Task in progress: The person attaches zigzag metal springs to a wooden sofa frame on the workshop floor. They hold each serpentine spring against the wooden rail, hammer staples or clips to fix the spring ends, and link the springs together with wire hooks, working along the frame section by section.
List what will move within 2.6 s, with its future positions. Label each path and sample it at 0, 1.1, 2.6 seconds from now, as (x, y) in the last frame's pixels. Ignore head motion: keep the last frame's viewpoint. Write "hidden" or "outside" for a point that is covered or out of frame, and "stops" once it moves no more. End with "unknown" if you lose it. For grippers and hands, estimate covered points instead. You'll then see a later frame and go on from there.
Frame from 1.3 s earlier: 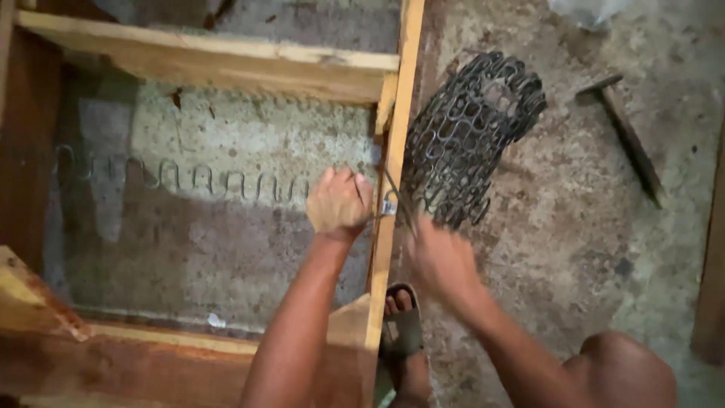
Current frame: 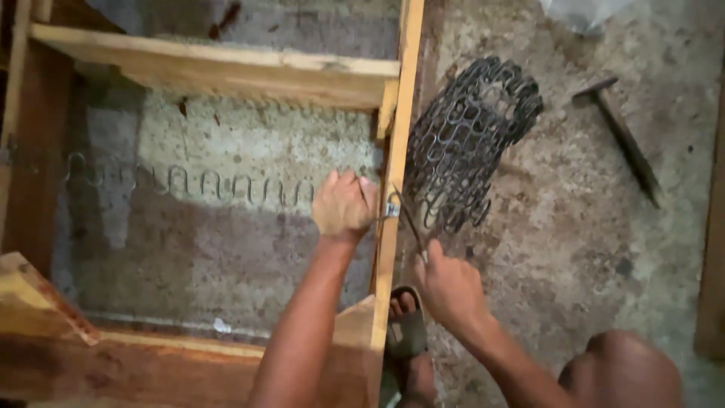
thin metal hand tool: (412, 227) (415, 236) (400, 195)

